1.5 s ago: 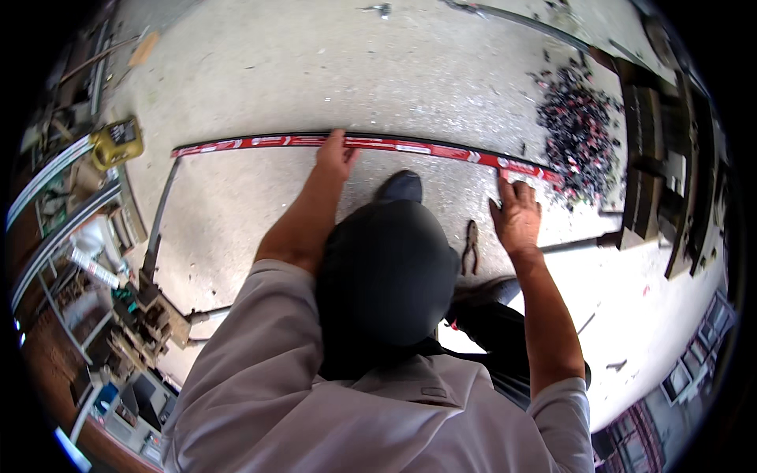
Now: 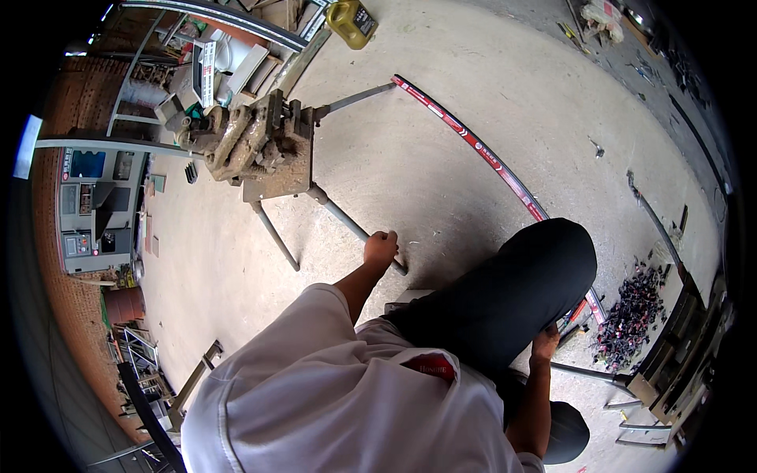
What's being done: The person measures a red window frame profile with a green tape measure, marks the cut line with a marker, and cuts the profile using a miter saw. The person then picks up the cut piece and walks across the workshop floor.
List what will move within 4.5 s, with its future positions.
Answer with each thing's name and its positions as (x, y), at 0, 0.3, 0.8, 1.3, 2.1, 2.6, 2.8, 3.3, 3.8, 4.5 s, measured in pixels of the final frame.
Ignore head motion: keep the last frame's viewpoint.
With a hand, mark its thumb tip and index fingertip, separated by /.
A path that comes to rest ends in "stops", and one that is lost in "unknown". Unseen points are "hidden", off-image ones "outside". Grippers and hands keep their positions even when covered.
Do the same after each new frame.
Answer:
rusty four-legged punch press: (270, 151) (264, 153) (266, 149) (268, 152) (275, 152) (274, 149) (269, 153) (284, 169) (240, 213) (220, 213)
left hand: (394, 234)/(393, 242) (364, 229)/(354, 237) (367, 206)/(374, 221) (369, 211)/(376, 224) (374, 215)/(381, 227) (372, 208)/(379, 221) (372, 213)/(376, 228) (387, 245)/(387, 256) (299, 273)/(298, 283) (280, 272)/(281, 286)
right hand: (539, 318)/(539, 315) (537, 332)/(536, 330) (547, 344)/(547, 343) (547, 351)/(550, 348) (572, 298)/(578, 285) (552, 246)/(553, 231) (508, 243)/(507, 234) (442, 236)/(440, 231) (497, 244)/(500, 245) (505, 245)/(507, 240)

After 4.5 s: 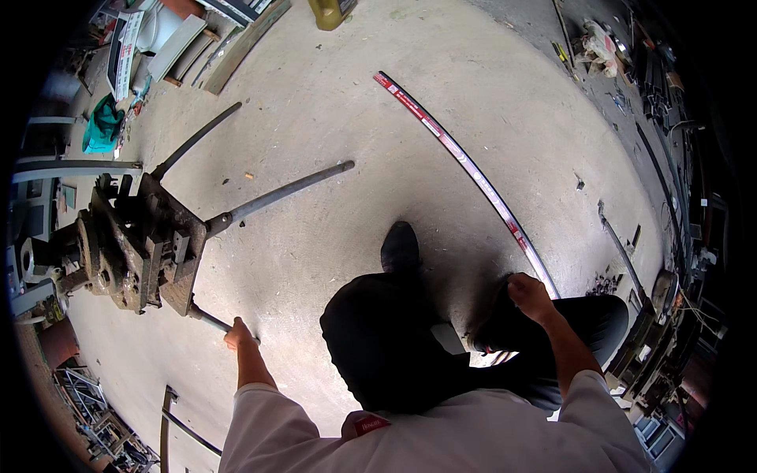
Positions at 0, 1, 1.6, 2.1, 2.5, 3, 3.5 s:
rusty four-legged punch press: (148, 246) (172, 254) (172, 254) hidden hidden hidden hidden
left hand: (237, 317)/(240, 330) (520, 161)/(553, 164) (551, 262)/(533, 244) (584, 289)/(571, 275) (607, 344)/(601, 326) (594, 345)/(588, 328) (577, 358)/(572, 347)
right hand: (510, 289)/(510, 283) (537, 246)/(543, 229) (594, 350)/(602, 338) (608, 399)/(608, 387) (482, 440)/(469, 429) (444, 434)/(437, 424) outside

